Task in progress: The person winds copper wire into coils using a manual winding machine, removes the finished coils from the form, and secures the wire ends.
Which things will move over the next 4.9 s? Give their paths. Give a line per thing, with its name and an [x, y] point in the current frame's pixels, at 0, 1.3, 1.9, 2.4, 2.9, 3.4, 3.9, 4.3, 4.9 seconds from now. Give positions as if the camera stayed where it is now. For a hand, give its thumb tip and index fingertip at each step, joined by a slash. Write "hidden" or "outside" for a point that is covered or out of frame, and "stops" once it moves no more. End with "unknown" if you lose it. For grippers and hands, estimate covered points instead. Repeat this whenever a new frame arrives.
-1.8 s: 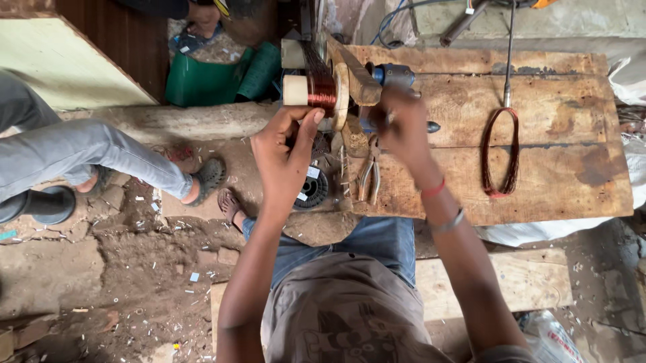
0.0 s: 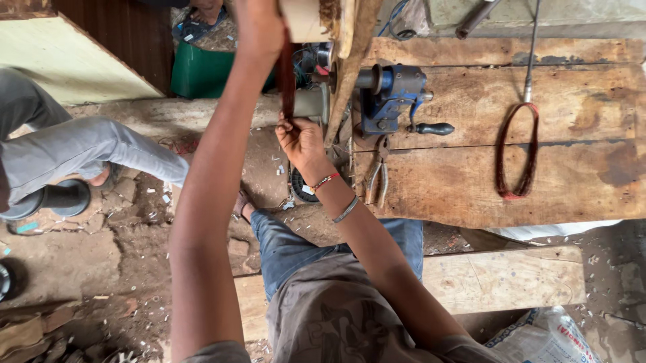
copper wire coil: [288, 71] [316, 219] [344, 246] [344, 240] [318, 227] [324, 234] [341, 236] [325, 225] [308, 223]
copper wire coil: [517, 151] [517, 151] [517, 151] [517, 151] [517, 151] [517, 151] [517, 151] [517, 151] [511, 168]
right hand: [289, 116]/[284, 112] [354, 200]/[348, 195] [353, 186]/[357, 192] [363, 193]/[358, 175] [355, 194]/[358, 181] [352, 218]/[352, 213] [361, 218]/[363, 210] [447, 170]/[455, 157] [498, 206]/[490, 212]

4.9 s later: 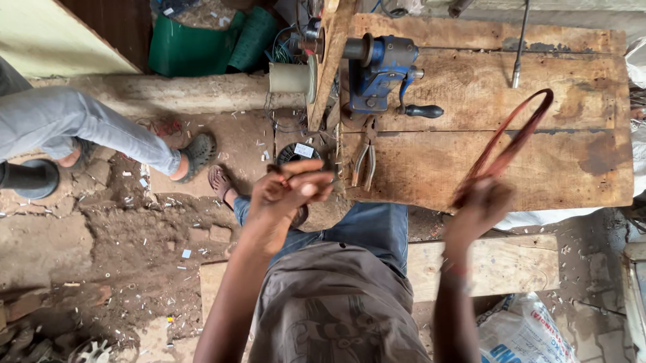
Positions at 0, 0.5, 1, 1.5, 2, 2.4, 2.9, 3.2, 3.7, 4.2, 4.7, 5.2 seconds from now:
copper wire coil: [293, 192] [299, 191] [270, 181] [234, 182] hidden hidden hidden hidden hidden hidden hidden hidden
copper wire coil: [503, 147] [319, 193] [270, 181] [232, 179] hidden hidden hidden hidden hidden hidden hidden hidden
winding machine crank handle: [424, 111] [424, 111] [424, 111] [424, 111] [424, 111] [417, 105] [422, 116] [426, 124] [442, 119] stops
wooden winding form with spools: [327, 58] [327, 58] [327, 58] [327, 58] [327, 58] [327, 58] [332, 62] [338, 80] [329, 75] [335, 85] [338, 68] [339, 31]
left hand: [311, 188]/[314, 170] [354, 203]/[361, 217] [268, 190]/[267, 186] [242, 195]/[249, 203] [50, 20]/[41, 14] [279, 89]/[277, 65] [308, 81]/[317, 85] [298, 174]/[310, 192] [295, 153]/[298, 178] [297, 166]/[298, 193] [284, 215]/[287, 237] [273, 205]/[280, 198]
right hand: [488, 186]/[480, 192] [344, 193]/[351, 161] [350, 199]/[338, 206] [351, 205]/[345, 199] [375, 190]/[366, 190] [412, 106]/[418, 100] [403, 104]/[404, 113] [402, 106]/[407, 119] [400, 114]/[405, 106] [379, 116]/[367, 125] [357, 98]/[362, 92] [364, 203]/[363, 209]

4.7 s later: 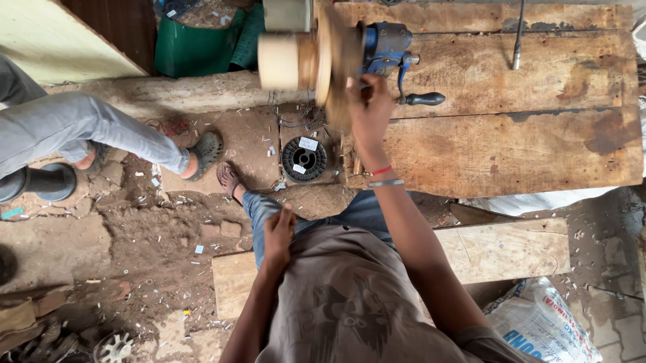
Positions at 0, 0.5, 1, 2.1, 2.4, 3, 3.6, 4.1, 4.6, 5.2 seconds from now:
winding machine crank handle: [425, 99] [425, 99] [425, 99] [425, 99] [425, 99] [425, 99] [425, 99] [425, 99] [418, 96] [441, 107]
wooden winding form with spools: [331, 55] [326, 16] [326, 16] [326, 16] [326, 16] [326, 16] [326, 16] [326, 16] [324, 26] [321, 61]
copper wire strand and coil: hidden hidden hidden hidden hidden [212, 35] [223, 13] hidden hidden [303, 87]
left hand: [287, 205]/[291, 225] [276, 192]/[282, 186] [260, 242]/[270, 232] [297, 192]/[302, 176] [303, 175]/[312, 171] [163, 65]/[191, 69] [153, 32]/[185, 43] [243, 101]/[259, 107] [289, 164]/[302, 175] [300, 179]/[310, 197]
right hand: [353, 85]/[357, 80] [360, 183]/[359, 189] [462, 150]/[453, 138] [468, 172]/[452, 179] [482, 139]/[467, 138] outside/[450, 20] outside/[413, 3] [382, 37]/[387, 47] [403, 84]/[401, 97] [417, 83]/[428, 113]

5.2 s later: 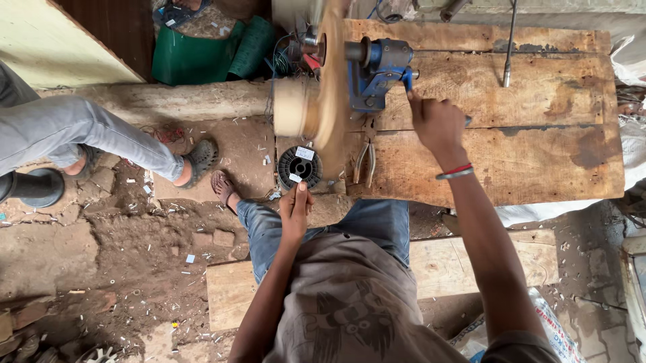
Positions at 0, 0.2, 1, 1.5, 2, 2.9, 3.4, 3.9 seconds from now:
winding machine crank handle: [444, 117] [457, 95] [428, 38] [448, 120] [456, 3] [484, 23] [420, 94] [486, 19]
wooden winding form with spools: [330, 71] [327, 62] [323, 40] [330, 51] [328, 32] [331, 21] [328, 46] [336, 0]
copper wire strand and coil: [306, 96] [301, 71] [305, 52] [302, 64] [312, 52] stops
right hand: [415, 95]/[425, 124] [439, 64]/[440, 95] [412, 35]/[414, 29] [435, 104]/[430, 104] outside [478, 15]/[465, 21] [406, 96]/[408, 88] [468, 25]/[460, 35]

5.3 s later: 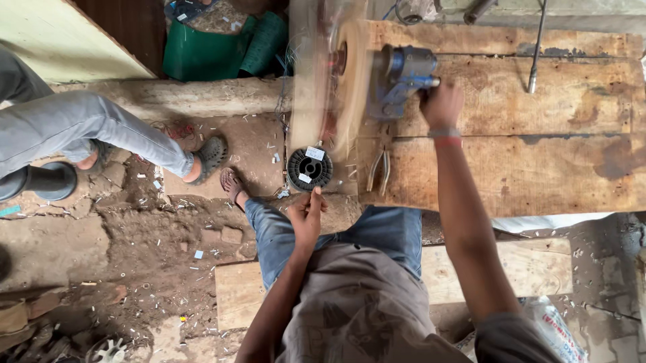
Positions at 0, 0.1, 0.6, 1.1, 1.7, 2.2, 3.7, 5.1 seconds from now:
winding machine crank handle: [439, 98] [441, 122] [507, 33] [447, 128] [472, 25] [472, 140] [457, 47] [482, 131]
wooden winding form with spools: [346, 66] [348, 61] [350, 56] [350, 54] [346, 60] [349, 67] [347, 58] [356, 54]
copper wire strand and coil: [330, 76] [334, 64] [339, 55] [324, 61] [332, 56] [329, 71] [332, 57] [333, 56]
right hand: [429, 91]/[433, 82] [426, 119]/[426, 115] [486, 39]/[488, 22] [429, 124]/[428, 120] [456, 29]/[458, 16] [457, 134]/[451, 129] [445, 42]/[439, 33] [468, 122]/[459, 123]

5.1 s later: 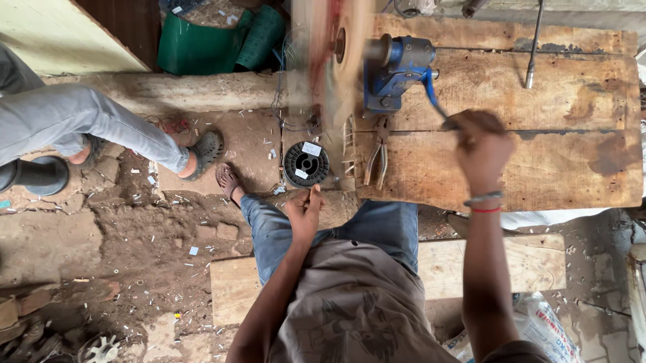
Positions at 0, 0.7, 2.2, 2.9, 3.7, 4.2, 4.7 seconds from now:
winding machine crank handle: [471, 125] [435, 101] [493, 14] [431, 110] [442, 110] [442, 110] hidden
wooden winding form with spools: [344, 48] [341, 50] [346, 50] [355, 74] [366, 39] [368, 45] [335, 66]
copper wire strand and coil: [322, 50] [328, 53] [320, 52] [330, 63] [341, 35] [343, 44] hidden
left hand: [317, 187]/[322, 203] [315, 183]/[321, 198] [312, 173]/[320, 197] [319, 150]/[316, 169] [349, 52]/[352, 23] [347, 55]/[351, 41] [335, 45]/[336, 3]
right hand: [458, 117]/[449, 117] [424, 97]/[425, 89] [475, 13]/outside [417, 113]/[417, 101] [401, 35]/[400, 30] [449, 15]/[444, 22] unknown

